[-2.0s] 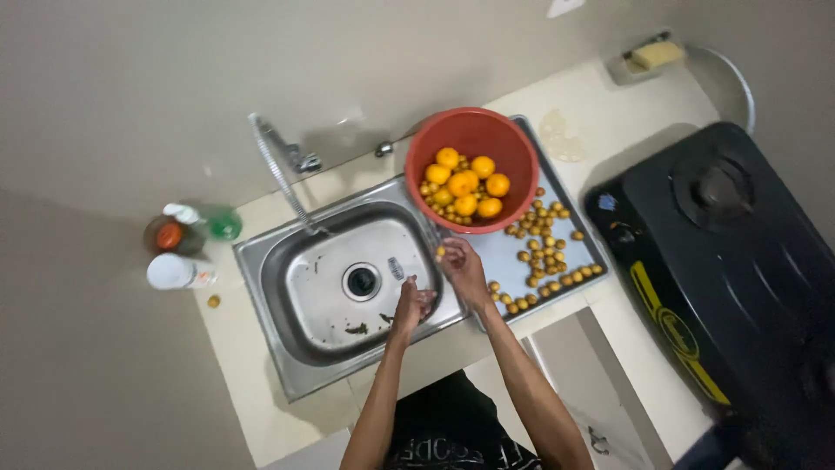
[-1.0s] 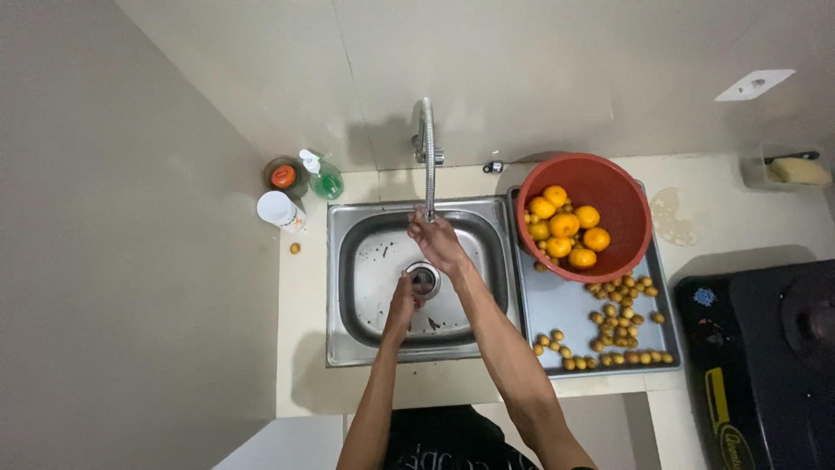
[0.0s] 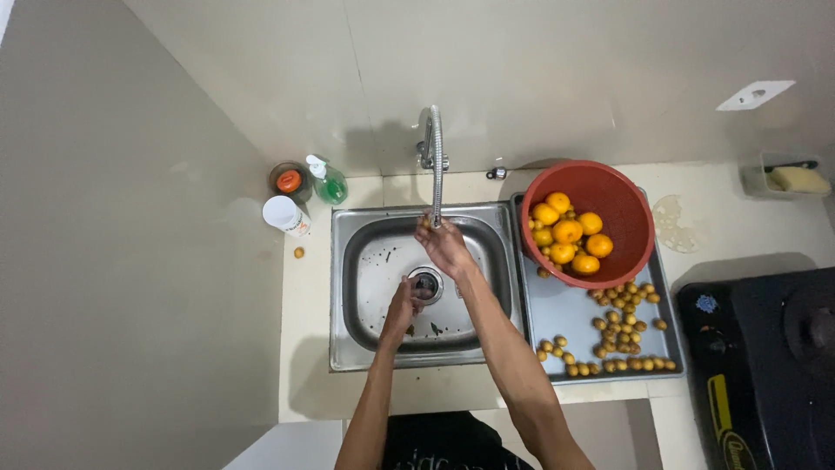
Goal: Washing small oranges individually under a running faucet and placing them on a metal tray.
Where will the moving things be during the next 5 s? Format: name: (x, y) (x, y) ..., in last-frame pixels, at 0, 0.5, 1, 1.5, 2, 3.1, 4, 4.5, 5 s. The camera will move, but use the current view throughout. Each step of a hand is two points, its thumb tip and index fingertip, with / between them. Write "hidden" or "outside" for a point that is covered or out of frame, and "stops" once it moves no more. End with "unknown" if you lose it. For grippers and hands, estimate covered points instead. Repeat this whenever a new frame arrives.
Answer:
small yellow-orange fruit: (425, 223) (427, 230) (428, 224) (433, 231) (428, 227) (430, 234) (433, 232) (498, 223) (540, 243)
left hand: (403, 277)/(419, 280) (399, 278)/(414, 280) (398, 279)/(416, 283) (398, 279)/(416, 285) (400, 280)/(417, 285) (398, 277)/(415, 282) (402, 282)/(418, 286) (413, 287)/(428, 291) (438, 292)/(452, 297)
right hand: (425, 219)/(424, 216) (432, 215)/(433, 226) (431, 212)/(434, 223) (441, 205)/(437, 222) (431, 210)/(432, 226) (438, 207)/(437, 229) (432, 220)/(436, 232) (493, 223)/(497, 207) (537, 243)/(543, 235)

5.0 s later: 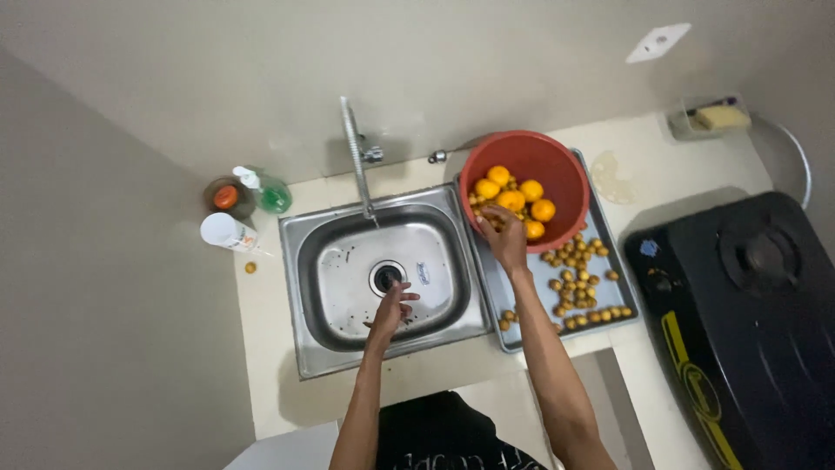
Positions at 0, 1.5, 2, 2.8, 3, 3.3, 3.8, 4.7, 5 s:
small yellow-orange fruit: hidden (404, 244) (360, 220) (368, 227) (373, 226) (373, 222) stops
left hand: (393, 282)/(411, 284) (378, 281)/(394, 279) (350, 276)/(366, 274) (375, 230)/(371, 213) (377, 223)/(382, 217) (383, 222)/(384, 217) (370, 205)/(373, 202) (371, 208)/(371, 200) (362, 203)/(367, 203)
right hand: (476, 217)/(481, 208) (406, 231)/(395, 232) (357, 205)/(361, 218) (382, 184)/(348, 208) (408, 192)/(370, 196) (415, 240)/(403, 231) (427, 314)/(427, 301) (421, 318)/(428, 312) (421, 318)/(427, 311)

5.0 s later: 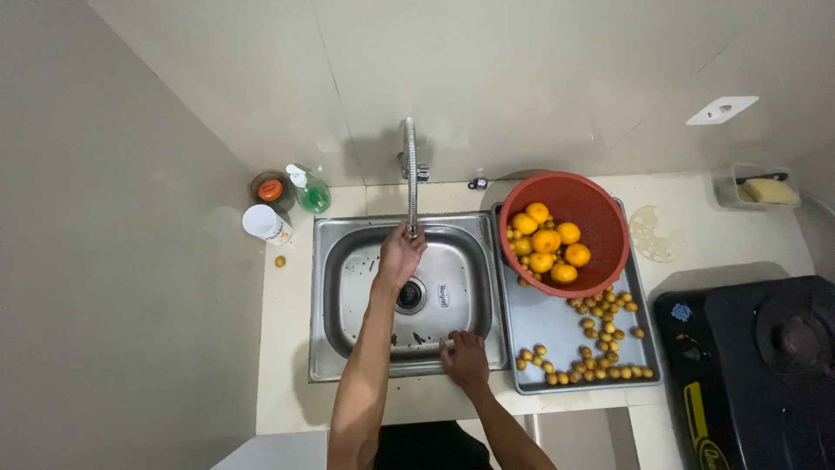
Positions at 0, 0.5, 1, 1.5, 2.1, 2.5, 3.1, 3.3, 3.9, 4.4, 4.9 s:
small yellow-orange fruit: hidden hidden hidden hidden hidden hidden hidden hidden (489, 289) (411, 241) (408, 235)
left hand: (407, 222)/(412, 222) (411, 223)/(419, 215) (422, 225)/(422, 223) (408, 220)/(415, 230) (414, 225)/(419, 229) (475, 235)/(469, 233) (498, 256)/(491, 235) (465, 291)/(458, 281) (437, 313)/(435, 308) (387, 303)/(389, 300) (388, 305)/(391, 301)
right hand: (441, 343)/(448, 337) (441, 344)/(448, 338) (441, 345)/(447, 337) (441, 344)/(447, 336) (442, 343)/(449, 336) (442, 345)/(448, 337) (457, 342)/(458, 339) (522, 342)/(529, 328) (485, 288)/(485, 280) (414, 228)/(412, 236) (407, 226)/(411, 232)

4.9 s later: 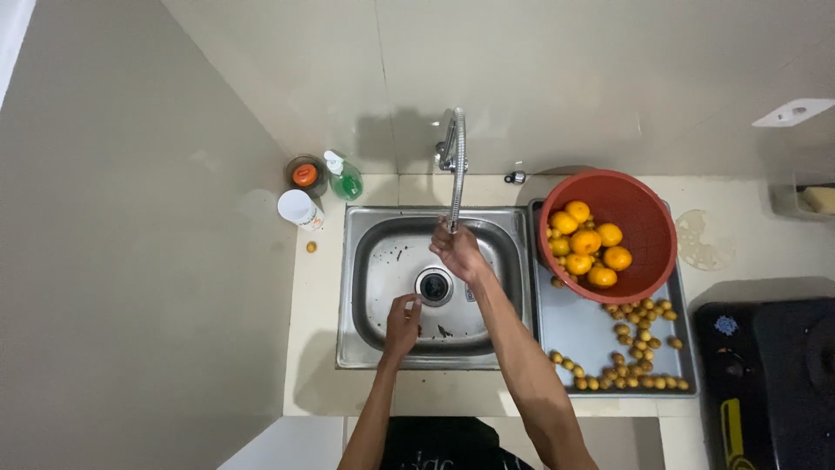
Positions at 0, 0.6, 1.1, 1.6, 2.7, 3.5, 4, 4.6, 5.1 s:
small yellow-orange fruit: (444, 230) (445, 227) (444, 229) (443, 229) (447, 233) (561, 233) hidden hidden hidden
left hand: (417, 299)/(420, 295) (412, 310)/(414, 305) (413, 327)/(412, 320) (416, 326)/(413, 322) (417, 326)/(415, 325) (418, 327)/(415, 328) (419, 333)/(417, 329) (448, 346)/(448, 332) (447, 354)/(448, 341)
right hand: (442, 221)/(447, 227) (451, 216)/(445, 216) (445, 216)/(448, 225) (445, 220)/(445, 222) (454, 215)/(448, 221) (558, 239)/(568, 233) (639, 303)/(643, 296) (618, 317)/(616, 313) (604, 304)/(615, 309)

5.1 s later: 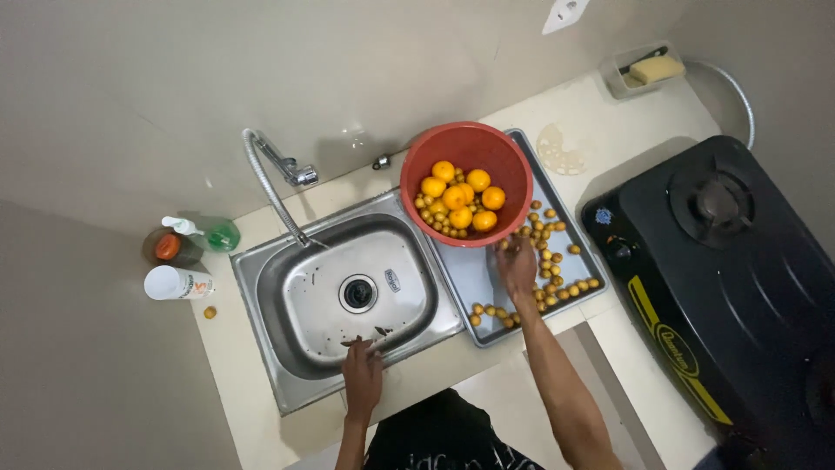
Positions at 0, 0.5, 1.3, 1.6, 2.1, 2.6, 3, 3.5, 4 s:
small yellow-orange fruit: (504, 244) (371, 253) (318, 244) (317, 243) (307, 240) (310, 240) (307, 237) (315, 238) (314, 243)
left hand: (377, 354)/(374, 341) (358, 346)/(354, 333) (337, 356)/(339, 344) stops
right hand: (497, 244)/(509, 244) (373, 258)/(368, 251) (314, 214)/(325, 234) (312, 223)/(315, 234) (305, 233)/(304, 233) (309, 225)/(310, 237) (303, 222)/(297, 229) (314, 225)/(308, 229) (309, 222)/(311, 235)

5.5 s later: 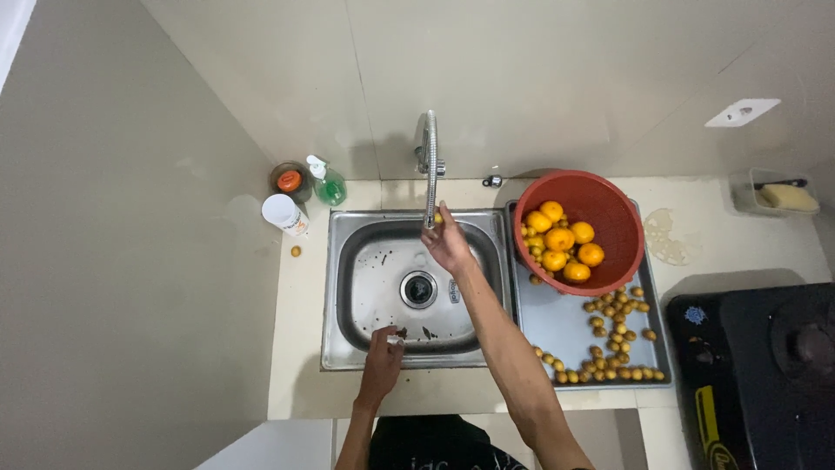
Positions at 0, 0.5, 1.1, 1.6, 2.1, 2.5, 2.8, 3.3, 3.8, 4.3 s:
small yellow-orange fruit: (437, 218) (427, 225) (424, 227) (428, 236) (512, 225) hidden hidden hidden hidden hidden
small yellow-orange fruit: hidden hidden hidden hidden hidden hidden hidden hidden (556, 316) (450, 262)
left hand: (398, 343)/(400, 330) (398, 342)/(399, 329) (397, 343)/(397, 330) (398, 345)/(399, 331) (419, 347)/(419, 333) (447, 349)/(449, 334) (461, 344)/(461, 330) (461, 342)/(460, 329) (427, 339)/(426, 323) (415, 345)/(416, 328)
right hand: (440, 203)/(433, 213) (427, 215)/(425, 214) (429, 211)/(421, 214) (431, 220)/(429, 227) (512, 230)/(514, 230) (587, 268)/(584, 257) (619, 337)/(625, 320) (621, 327)/(621, 323) (557, 317)/(555, 312) (460, 247)/(444, 251)

